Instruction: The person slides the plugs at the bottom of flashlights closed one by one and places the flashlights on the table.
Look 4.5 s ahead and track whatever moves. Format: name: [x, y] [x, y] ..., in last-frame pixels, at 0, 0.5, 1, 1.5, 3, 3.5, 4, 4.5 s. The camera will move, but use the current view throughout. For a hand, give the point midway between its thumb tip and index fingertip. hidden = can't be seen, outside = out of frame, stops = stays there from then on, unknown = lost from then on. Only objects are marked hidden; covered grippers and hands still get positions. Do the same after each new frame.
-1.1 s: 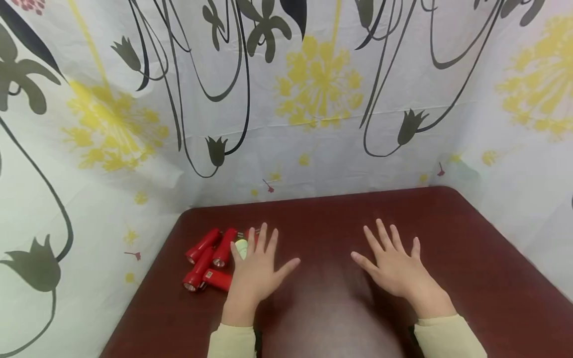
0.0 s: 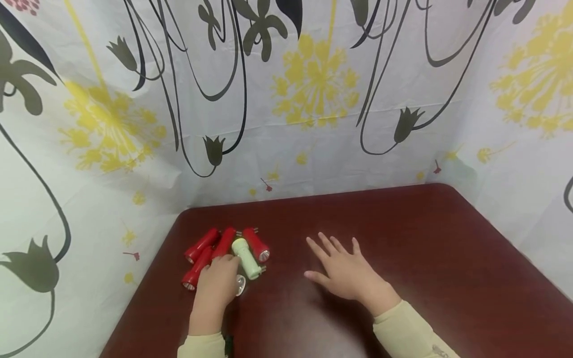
red flashlight with white rim: [227, 281] [230, 279] [239, 283] [256, 250] [319, 253] [319, 254] [321, 256] [321, 250]
left hand: [246, 277] [245, 283] [249, 285] [276, 246] [331, 248] stops

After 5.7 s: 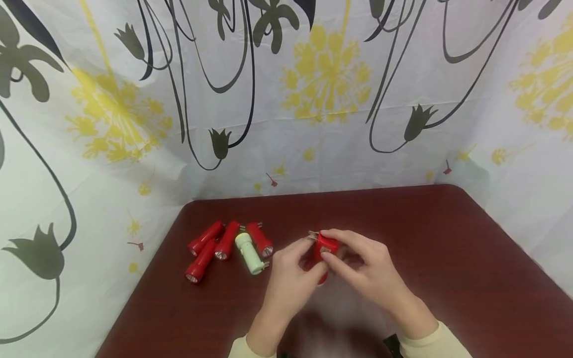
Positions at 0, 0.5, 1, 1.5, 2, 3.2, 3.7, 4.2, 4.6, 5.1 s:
red flashlight with white rim: [324, 256] [323, 258] [326, 265] [323, 271] [321, 263] [321, 263] [315, 257] [319, 262] [349, 230] [364, 210]
left hand: [337, 249] [337, 252] [342, 256] [339, 257] [333, 249] [329, 246] [316, 236] [319, 236] [310, 238] [311, 246]
right hand: [326, 248] [327, 250] [334, 255] [343, 261] [337, 254] [325, 271] [320, 270] [325, 269] [356, 235] [368, 213]

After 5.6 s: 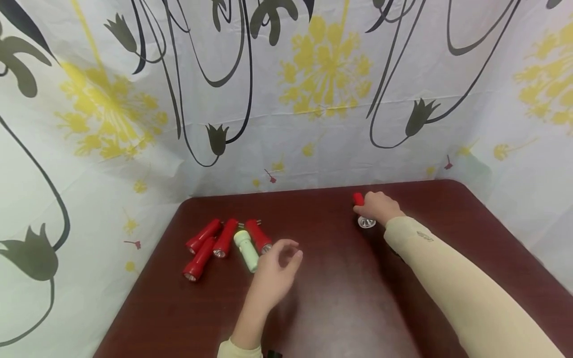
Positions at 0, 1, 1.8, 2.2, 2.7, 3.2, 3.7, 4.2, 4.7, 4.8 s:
pale green flashlight: [247, 251] [248, 251] [252, 264] [257, 269] [263, 277] [275, 288] [283, 288] [300, 272] [305, 285] [307, 287]
left hand: [306, 251] [259, 264] [263, 283] [266, 285] [276, 287] [294, 295] [298, 294] [314, 258] [320, 271] [320, 275]
right hand: [367, 210] [350, 217] [348, 267] [346, 272] [342, 277] [342, 281] [347, 282] [354, 258] [352, 269] [351, 273]

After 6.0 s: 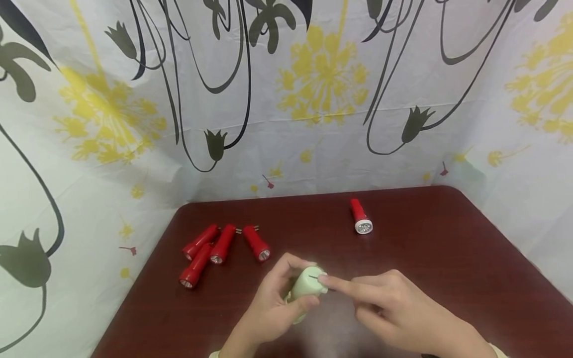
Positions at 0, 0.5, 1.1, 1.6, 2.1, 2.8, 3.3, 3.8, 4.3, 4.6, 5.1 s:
pale green flashlight: [304, 289] [307, 290] [312, 289] [310, 291] [306, 285] [318, 281] [321, 282] [330, 246] [327, 212] [328, 215] [331, 219]
left hand: [322, 284] [326, 292] [327, 293] [324, 279] [311, 259] [320, 258] [322, 255] [308, 253] [311, 261] stops
right hand: [350, 293] [346, 297] [344, 297] [342, 286] [327, 295] [328, 284] [336, 292] [341, 253] [331, 216] stops

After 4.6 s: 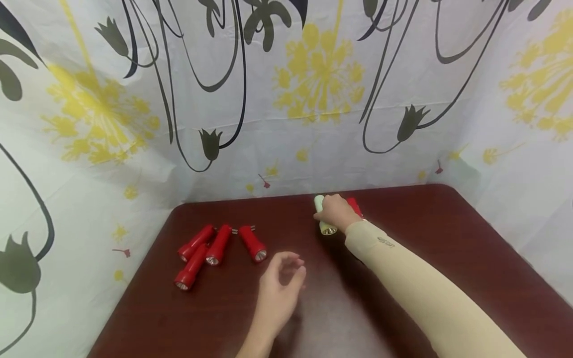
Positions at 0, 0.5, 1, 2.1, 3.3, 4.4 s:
left hand: [309, 264] [311, 264] [312, 264] [298, 260] [295, 269] [281, 260]
right hand: [326, 217] [329, 220] [329, 221] [358, 251] [363, 267] [349, 259]

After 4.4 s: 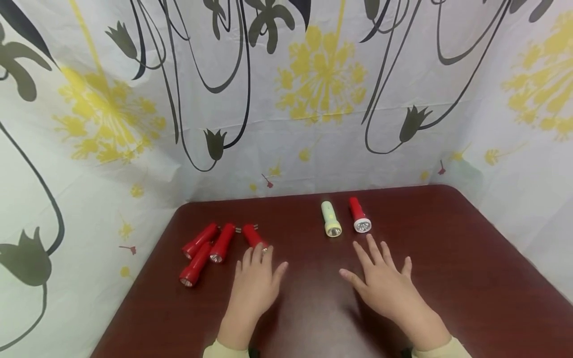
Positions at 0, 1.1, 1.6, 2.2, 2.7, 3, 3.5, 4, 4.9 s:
all-red flashlight: [255, 240] [254, 241] [257, 239] [275, 237] [283, 246] [286, 249] [294, 261] stops
left hand: [284, 258] [264, 233] [263, 232] [282, 232] [293, 240] [299, 248] [313, 255] stops
right hand: [351, 257] [310, 283] [317, 277] [341, 258] [349, 256] [352, 254] [334, 267] [329, 272] [334, 275]

